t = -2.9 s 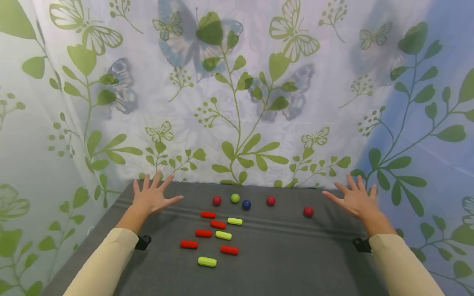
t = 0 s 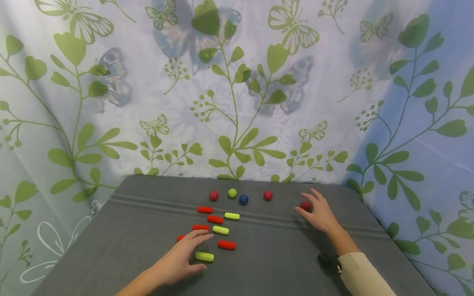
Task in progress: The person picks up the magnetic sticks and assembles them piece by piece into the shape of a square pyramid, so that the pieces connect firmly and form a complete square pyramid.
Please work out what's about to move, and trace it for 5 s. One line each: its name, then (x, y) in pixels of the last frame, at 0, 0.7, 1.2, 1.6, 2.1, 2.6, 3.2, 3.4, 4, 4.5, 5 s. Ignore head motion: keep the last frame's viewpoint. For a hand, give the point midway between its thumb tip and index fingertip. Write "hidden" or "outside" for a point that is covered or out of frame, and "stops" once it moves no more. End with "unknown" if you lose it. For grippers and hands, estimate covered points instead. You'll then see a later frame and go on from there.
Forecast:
yellow-green magnetic stick: (204, 257) (204, 257) (206, 257) (205, 257) (209, 257) (226, 247) (246, 233) (250, 233) (261, 234) (265, 237) (269, 234)
red magnetic ball: (306, 206) (305, 205) (304, 206) (304, 205) (304, 208) (302, 213) (291, 220) (288, 224) (279, 236) (279, 238) (282, 235)
left hand: (213, 252) (210, 260) (208, 262) (207, 262) (212, 262) (230, 251) (250, 237) (254, 236) (265, 237) (268, 240) (262, 216)
right hand: (303, 202) (302, 207) (305, 207) (306, 207) (306, 208) (304, 211) (293, 222) (290, 226) (283, 237) stops

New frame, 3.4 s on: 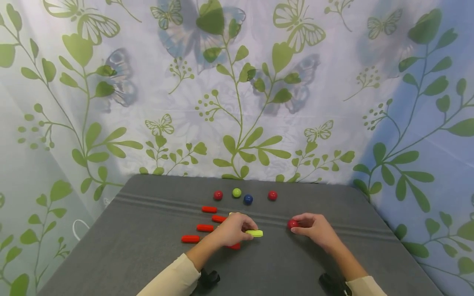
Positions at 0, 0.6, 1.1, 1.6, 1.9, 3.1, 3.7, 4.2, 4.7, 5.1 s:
yellow-green magnetic stick: (254, 234) (265, 234) (270, 237) (273, 235) (274, 231) (275, 230) (274, 229) (275, 230) (275, 232) (274, 235)
red magnetic ball: (293, 224) (284, 236) (284, 239) (287, 236) (288, 233) (289, 232) (288, 231) (289, 232) (289, 234) (288, 237)
blue magnetic ball: (248, 200) (248, 200) (248, 200) (248, 200) (248, 200) (249, 200) (250, 202) (250, 210) (253, 222) (254, 232)
left hand: (258, 236) (269, 238) (273, 240) (267, 216) (256, 199) (254, 201) (255, 203) (256, 210) (258, 225) (260, 235)
right hand: (295, 226) (287, 238) (287, 239) (289, 237) (291, 234) (292, 233) (292, 232) (291, 232) (292, 235) (291, 237)

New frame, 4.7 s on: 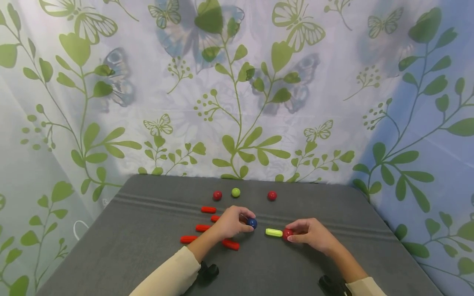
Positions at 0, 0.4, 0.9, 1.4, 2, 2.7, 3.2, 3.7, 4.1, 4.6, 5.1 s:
yellow-green magnetic stick: (274, 233) (273, 236) (271, 238) (269, 238) (268, 240) (278, 240) (280, 241) stops
red magnetic ball: (288, 234) (287, 237) (285, 240) (284, 241) (286, 247) (290, 255) (286, 257) stops
blue magnetic ball: (252, 223) (253, 233) (254, 237) (255, 237) (255, 237) (270, 230) (276, 229) (278, 228) stops
red magnetic stick: (231, 244) (231, 244) (231, 244) (231, 245) (232, 245) (230, 246) (238, 240) (246, 235) (251, 232) (257, 229) (264, 227)
left hand: (257, 226) (259, 236) (260, 240) (260, 240) (238, 249) (235, 249) (246, 243) (252, 238) (258, 236) (264, 232) (271, 230)
right hand: (291, 235) (291, 238) (288, 240) (287, 241) (274, 242) (279, 243) (282, 242) (283, 241) stops

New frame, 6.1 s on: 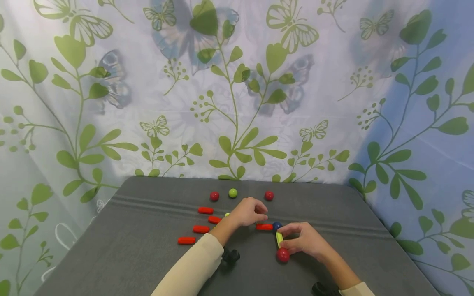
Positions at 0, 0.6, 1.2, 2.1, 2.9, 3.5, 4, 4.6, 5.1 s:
red magnetic ball: (269, 196) (269, 196) (270, 194) (269, 200) (263, 208) (252, 223) (252, 227) (253, 228) (254, 231)
left hand: (271, 216) (272, 196) (275, 196) (275, 202) (270, 211) (259, 227) (259, 230) (259, 230) (261, 244)
right hand: (283, 239) (283, 239) (283, 239) (283, 239) (284, 241) (285, 241) (285, 241) (287, 233) (280, 228)

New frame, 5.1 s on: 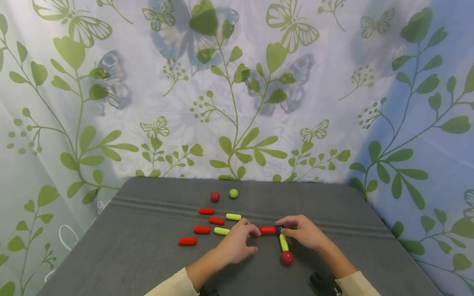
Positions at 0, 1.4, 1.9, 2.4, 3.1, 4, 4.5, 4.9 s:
yellow-green magnetic stick: (284, 243) (268, 259) stops
red magnetic ball: (287, 258) (253, 258) (250, 259) stops
blue magnetic ball: (281, 229) (282, 258) (280, 262) stops
red magnetic stick: (268, 230) (277, 243) stops
red magnetic ball: (255, 232) (274, 231) stops
left hand: (262, 245) (259, 262) (254, 260) (234, 251) (208, 244) (191, 244) (192, 244) (200, 243)
right hand: (281, 229) (284, 260) (285, 259) (284, 240) (279, 233) stops

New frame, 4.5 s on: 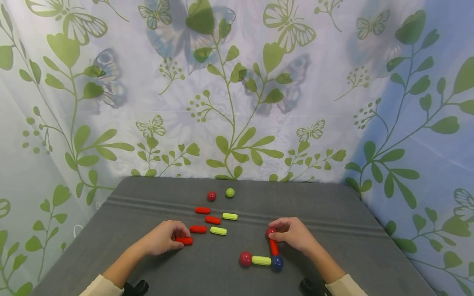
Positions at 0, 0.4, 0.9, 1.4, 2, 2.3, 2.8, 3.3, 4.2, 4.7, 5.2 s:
red magnetic stick: (184, 241) (190, 241) (209, 236) (229, 228) (247, 225) (253, 228) (259, 230) stops
left hand: (189, 244) (196, 243) (216, 239) (235, 231) (254, 228) (259, 231) (263, 232) (258, 222) (238, 189) (238, 191) (240, 195)

